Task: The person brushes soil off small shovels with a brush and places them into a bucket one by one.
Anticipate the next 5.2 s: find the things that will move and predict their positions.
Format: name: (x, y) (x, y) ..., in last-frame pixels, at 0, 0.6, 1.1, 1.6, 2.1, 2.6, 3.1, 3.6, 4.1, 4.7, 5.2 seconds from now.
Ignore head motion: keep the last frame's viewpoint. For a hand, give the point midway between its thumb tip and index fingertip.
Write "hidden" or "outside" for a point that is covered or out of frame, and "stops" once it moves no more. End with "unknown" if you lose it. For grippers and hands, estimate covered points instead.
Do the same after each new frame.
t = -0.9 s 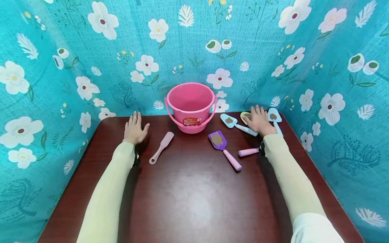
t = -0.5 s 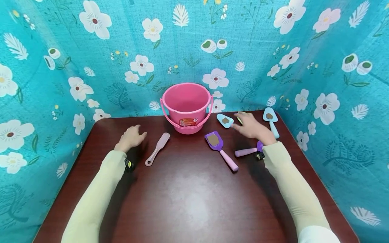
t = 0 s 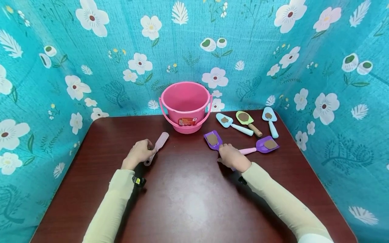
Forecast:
pink brush: (158, 147) (158, 146) (161, 147) (175, 146) (192, 133) (198, 134) (200, 137) (197, 138) (181, 130) (198, 135) (201, 136)
purple shovel with pink handle: (218, 148) (218, 147) (217, 148) (210, 150) (202, 141) (205, 138) (210, 139) (213, 139) (218, 136) (213, 137) (211, 136)
brown patch of soil: (212, 140) (214, 140) (211, 142) (201, 145) (196, 138) (191, 129) (195, 132) (196, 133) (205, 133) (197, 130) (196, 131)
left hand: (156, 148) (157, 153) (159, 154) (174, 153) (194, 141) (198, 141) (198, 147) (193, 147) (179, 141) (195, 145) (199, 147)
right hand: (224, 156) (223, 155) (225, 155) (218, 156) (211, 147) (211, 142) (218, 140) (223, 140) (227, 137) (221, 139) (219, 139)

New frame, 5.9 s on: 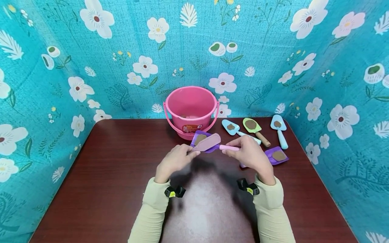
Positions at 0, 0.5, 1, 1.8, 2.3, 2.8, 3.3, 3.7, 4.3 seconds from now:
pink brush: (201, 146) (191, 144) (188, 141) (208, 145) (207, 145) (204, 145) (196, 143) (190, 142) (210, 146)
brown patch of soil: (201, 139) (210, 141) (209, 139) (206, 134) (206, 134) (205, 134) (204, 133) (205, 141) (204, 135)
left hand: (199, 158) (191, 155) (186, 153) (205, 158) (205, 157) (202, 156) (194, 155) (187, 155) (206, 158)

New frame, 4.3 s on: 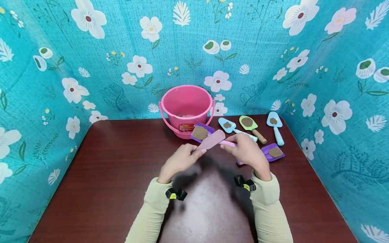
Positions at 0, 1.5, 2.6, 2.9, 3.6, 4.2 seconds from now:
pink brush: (206, 144) (191, 141) (206, 144) (203, 144) (195, 141) (189, 140)
left hand: (202, 156) (189, 153) (205, 157) (202, 156) (193, 154) (188, 153)

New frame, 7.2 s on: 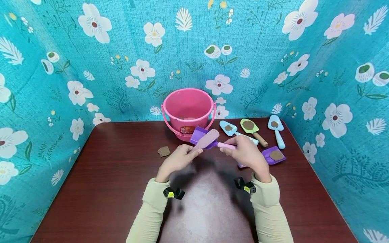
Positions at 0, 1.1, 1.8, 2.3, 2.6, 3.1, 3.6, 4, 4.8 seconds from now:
pink brush: (201, 144) (188, 139) (202, 146) (196, 143) (191, 140) (183, 137) (188, 139) (195, 145) (181, 141)
left hand: (199, 156) (187, 152) (199, 158) (193, 155) (188, 152) (182, 150) (187, 152) (191, 157) (179, 154)

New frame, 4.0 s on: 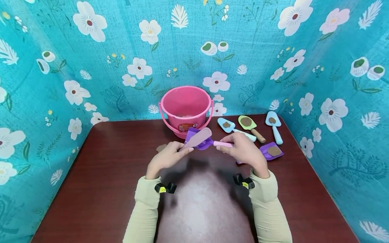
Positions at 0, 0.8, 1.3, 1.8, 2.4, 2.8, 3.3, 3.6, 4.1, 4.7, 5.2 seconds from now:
pink brush: (193, 142) (179, 138) (174, 136) (179, 133) (189, 134) (185, 132) (192, 137) (187, 135) (179, 133) (195, 136) (191, 136)
purple shovel with pink handle: (211, 142) (212, 142) (213, 140) (210, 141) (208, 139) (206, 138) (208, 137) (211, 135) stops
left hand: (190, 154) (177, 151) (173, 149) (179, 146) (187, 148) (185, 147) (190, 150) (186, 148) (180, 147) (192, 150) (190, 148)
right hand: (220, 149) (220, 147) (223, 145) (220, 145) (221, 144) (217, 143) (218, 141) (221, 140) stops

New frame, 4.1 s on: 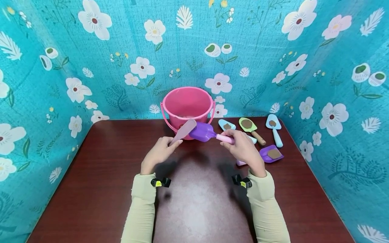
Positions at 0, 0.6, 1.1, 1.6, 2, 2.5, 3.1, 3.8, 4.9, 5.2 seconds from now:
pink brush: (181, 134) (196, 137) (192, 137) (186, 134) (190, 135) (194, 137) (185, 135) (196, 135) (184, 132) (192, 135)
left hand: (181, 147) (194, 150) (191, 149) (185, 147) (188, 148) (191, 151) (185, 148) (194, 149) (184, 145) (190, 149)
right hand: (224, 140) (222, 141) (223, 141) (222, 142) (217, 147) (217, 144) (226, 140) (222, 141) (227, 137) (224, 139)

